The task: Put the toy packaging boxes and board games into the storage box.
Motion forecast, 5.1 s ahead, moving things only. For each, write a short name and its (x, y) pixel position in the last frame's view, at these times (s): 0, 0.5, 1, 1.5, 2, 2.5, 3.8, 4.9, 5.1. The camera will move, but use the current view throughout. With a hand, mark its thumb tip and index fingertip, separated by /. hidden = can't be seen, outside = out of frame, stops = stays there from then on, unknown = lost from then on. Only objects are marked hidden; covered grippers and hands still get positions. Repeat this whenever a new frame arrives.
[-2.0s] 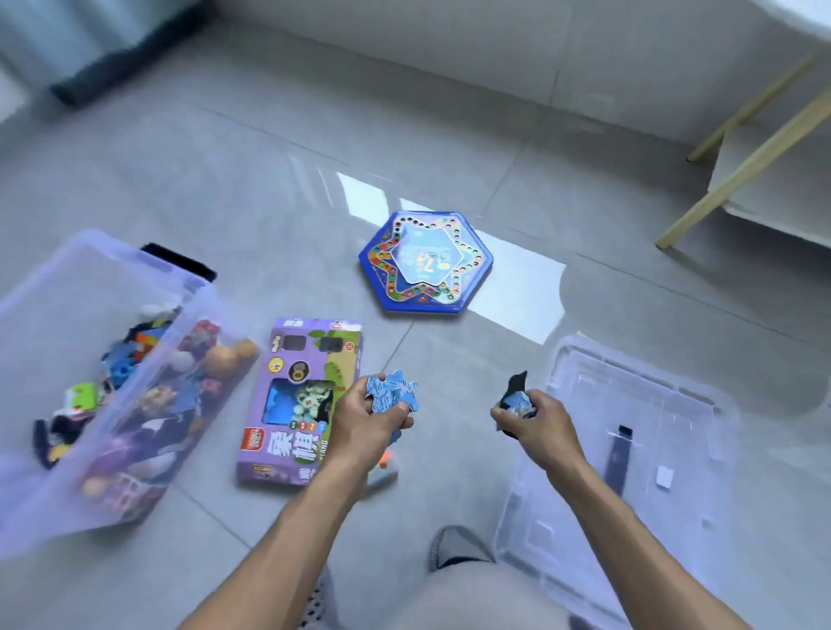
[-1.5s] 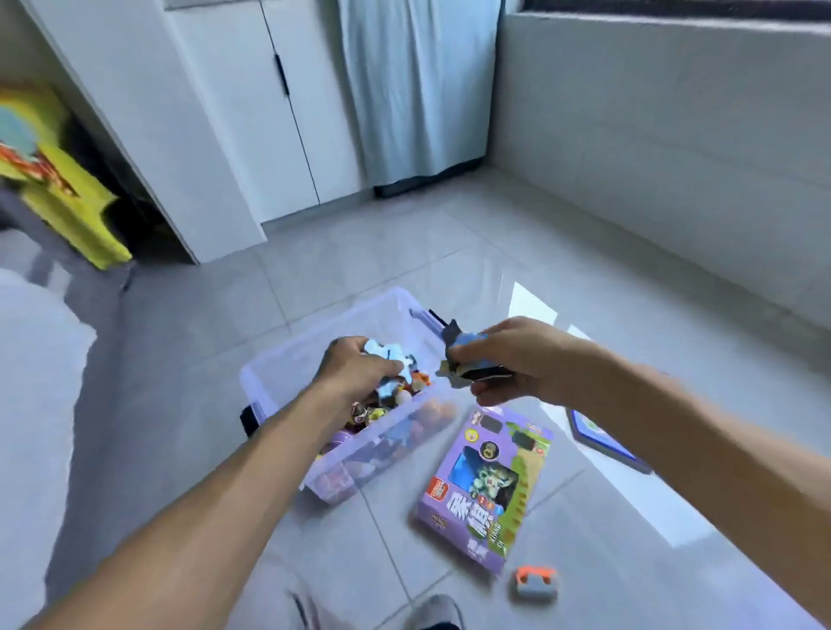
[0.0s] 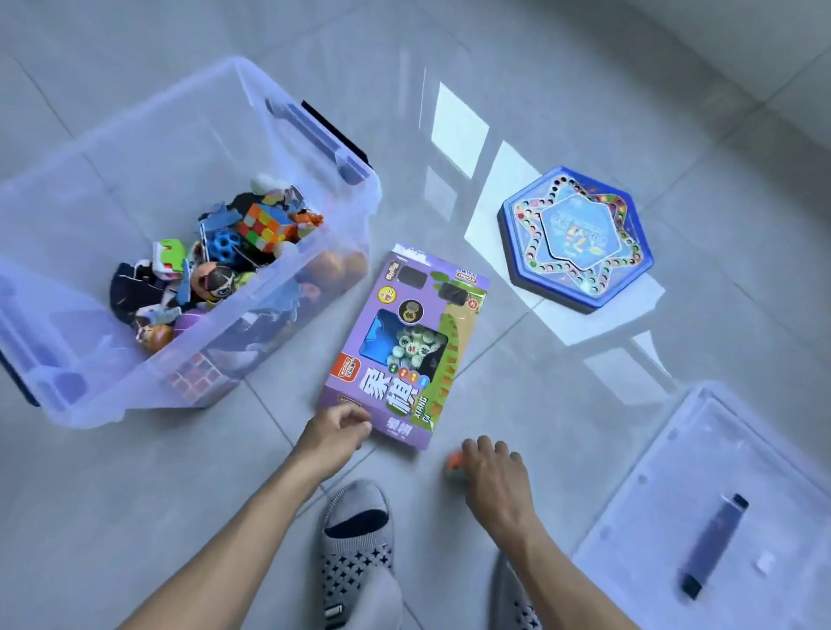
orange and grey toy part: (456, 464) (321, 209) (242, 253) stops
purple Chinese chess box: (405, 346) (405, 346) (405, 346) (425, 354) (468, 354) (455, 387) (442, 380) (449, 377) (455, 376)
left hand: (365, 425)/(372, 423) (291, 463)/(302, 456) (328, 415)/(330, 401) (390, 382)/(377, 381) (414, 362)/(408, 348) (397, 388)/(387, 370) (371, 371)/(361, 370) (365, 364)/(364, 361) (364, 351)/(377, 355)
right hand: (477, 473)/(467, 465) (255, 234)/(295, 226) (442, 433)/(448, 424) (460, 422)/(461, 412) (581, 274)/(624, 258) (538, 329)/(544, 314) (517, 386)/(514, 382) (523, 386)/(519, 382) (526, 391)/(521, 391)

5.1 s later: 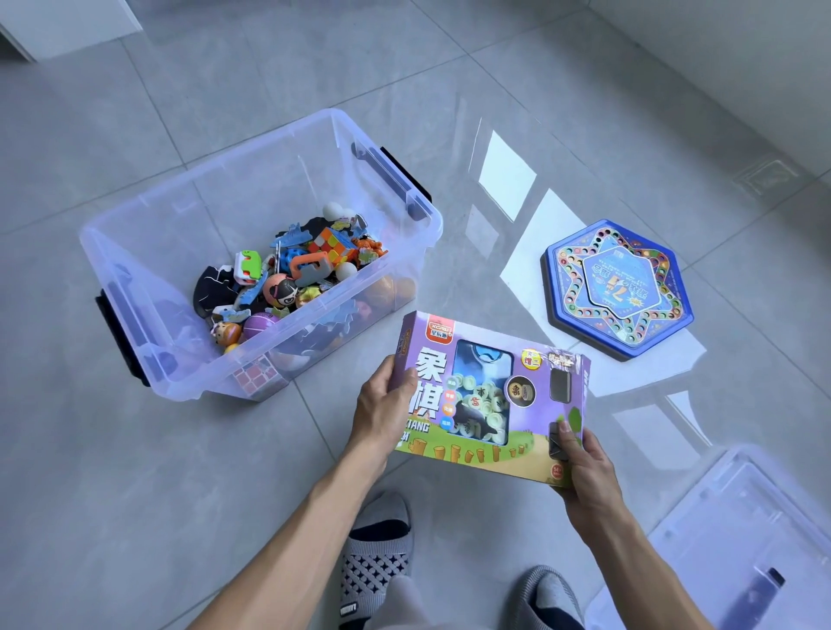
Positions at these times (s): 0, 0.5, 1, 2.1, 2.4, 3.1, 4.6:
purple Chinese chess box: (491, 400) (486, 377) (493, 391) (489, 378) (465, 383) (385, 417) (470, 391)
left hand: (411, 366)/(423, 371) (414, 338)/(422, 333) (417, 358)/(424, 361) (402, 424)/(408, 402) (462, 397)/(456, 372) (360, 363)/(365, 360) (321, 309)/(313, 309)
right hand: (556, 424)/(552, 424) (542, 414)/(532, 415) (557, 414)/(553, 417) (558, 382)/(560, 380) (507, 391)/(523, 373) (415, 420)/(412, 389) (563, 378)/(561, 347)

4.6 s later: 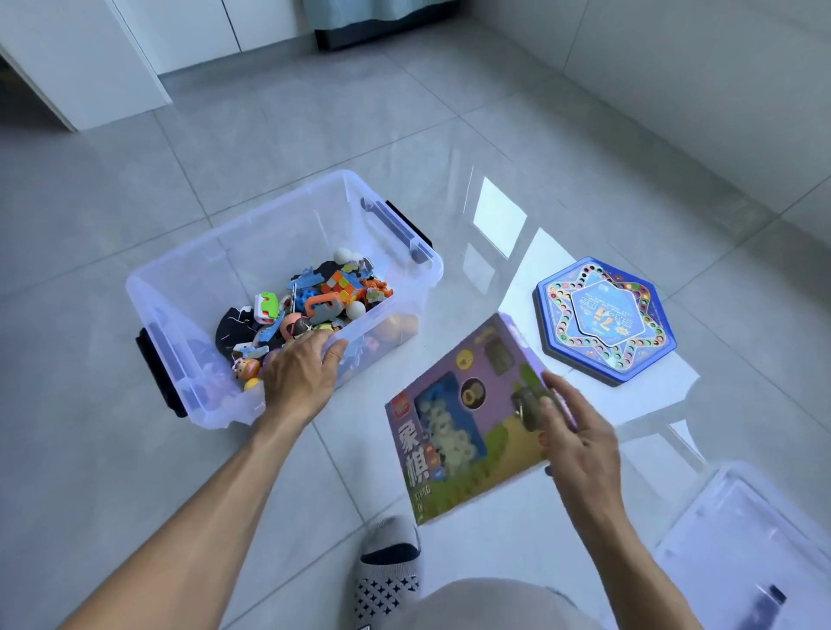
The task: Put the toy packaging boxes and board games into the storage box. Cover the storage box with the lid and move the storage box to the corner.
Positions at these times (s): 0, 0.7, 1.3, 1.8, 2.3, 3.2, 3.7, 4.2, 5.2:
purple Chinese chess box: (471, 416) (468, 293) (386, 316) stops
blue hexagonal board game: (604, 320) (604, 320) (604, 320) (609, 309) (584, 435) (549, 458) (611, 346) (489, 334) (453, 350)
translucent storage box with black latches: (286, 303) (369, 373) (413, 316) (441, 270) (434, 266) (434, 266) (423, 260) (454, 343) (459, 353)
left hand: (337, 342)/(329, 343) (417, 429)/(415, 416) (463, 380)/(448, 373) (472, 314)/(456, 310) (473, 324)/(461, 308) (487, 428)/(481, 427) (429, 330)/(425, 332) (417, 431)/(410, 420) (536, 433)/(527, 391)
right hand: (551, 396)/(548, 369) (576, 302)/(579, 283) (600, 310)/(586, 310) (591, 389)/(602, 354) (547, 521)/(546, 485) (618, 479)/(600, 479) (715, 379)/(674, 364) (541, 329)/(541, 333) outside

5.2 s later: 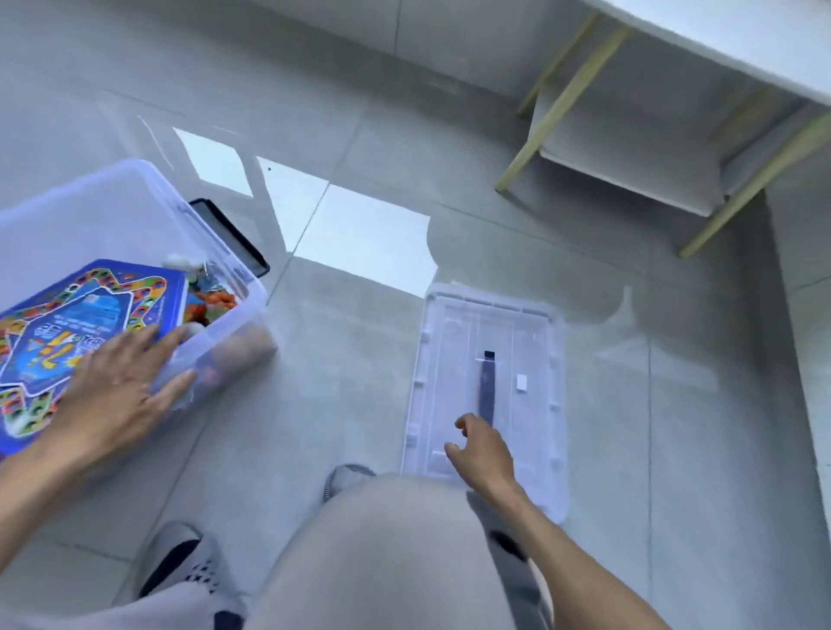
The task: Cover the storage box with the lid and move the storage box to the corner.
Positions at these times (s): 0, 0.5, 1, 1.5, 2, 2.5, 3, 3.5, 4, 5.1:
translucent lid with black handle: (487, 396) (481, 349) (461, 322) (317, 143) outside (75, 324) (85, 322) (85, 319) (81, 322) (106, 315)
translucent storage box with black latches: (110, 312) (110, 312) (110, 312) (110, 312) (110, 312) (110, 312) (110, 312) (58, 344) (60, 342) (86, 333)
left hand: (187, 374)/(178, 338) (193, 386)/(179, 337) (185, 409)/(169, 351) (160, 398)/(161, 354) outside outside outside outside outside outside
right hand: (450, 449)/(454, 432) (421, 397)/(415, 399) (405, 402)/(400, 393) (321, 197)/(318, 205) outside (197, 268)/(202, 228) (213, 262)/(202, 224) (208, 269)/(244, 268) (213, 263)/(229, 250) (197, 248)/(226, 257)

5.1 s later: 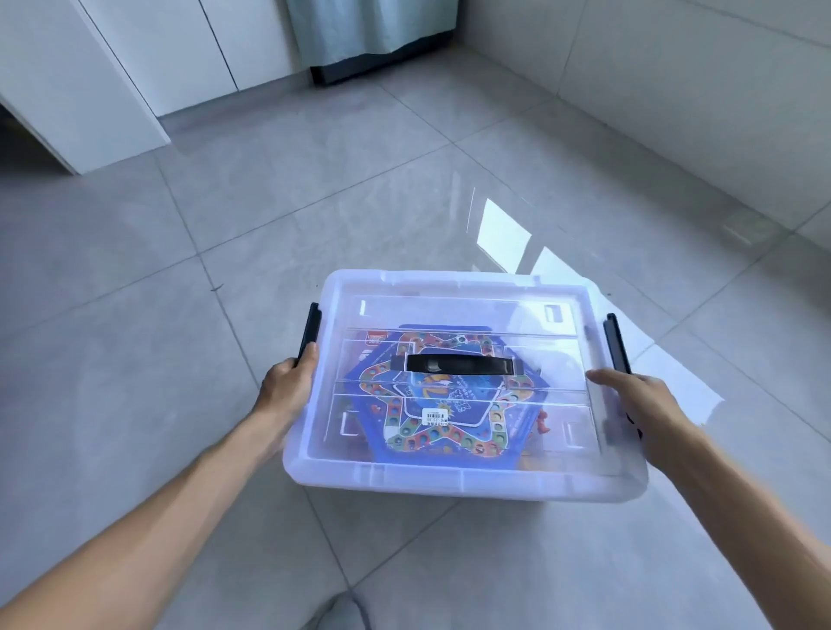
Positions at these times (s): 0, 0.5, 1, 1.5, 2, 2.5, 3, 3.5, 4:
translucent lid with black handle: (461, 378) (464, 196) outside outside outside outside outside outside outside
translucent storage box with black latches: (458, 396) (463, 209) outside outside outside outside outside outside outside
left hand: (313, 345)/(317, 382) (225, 138)/(255, 201) outside outside outside outside outside (441, 4)/(445, 6) (455, 14)/outside
right hand: (585, 379)/(602, 398) (672, 185)/(688, 215) outside outside outside outside/(529, 14) (508, 3)/(522, 16) (480, 20)/(492, 31) (475, 16)/(492, 15)

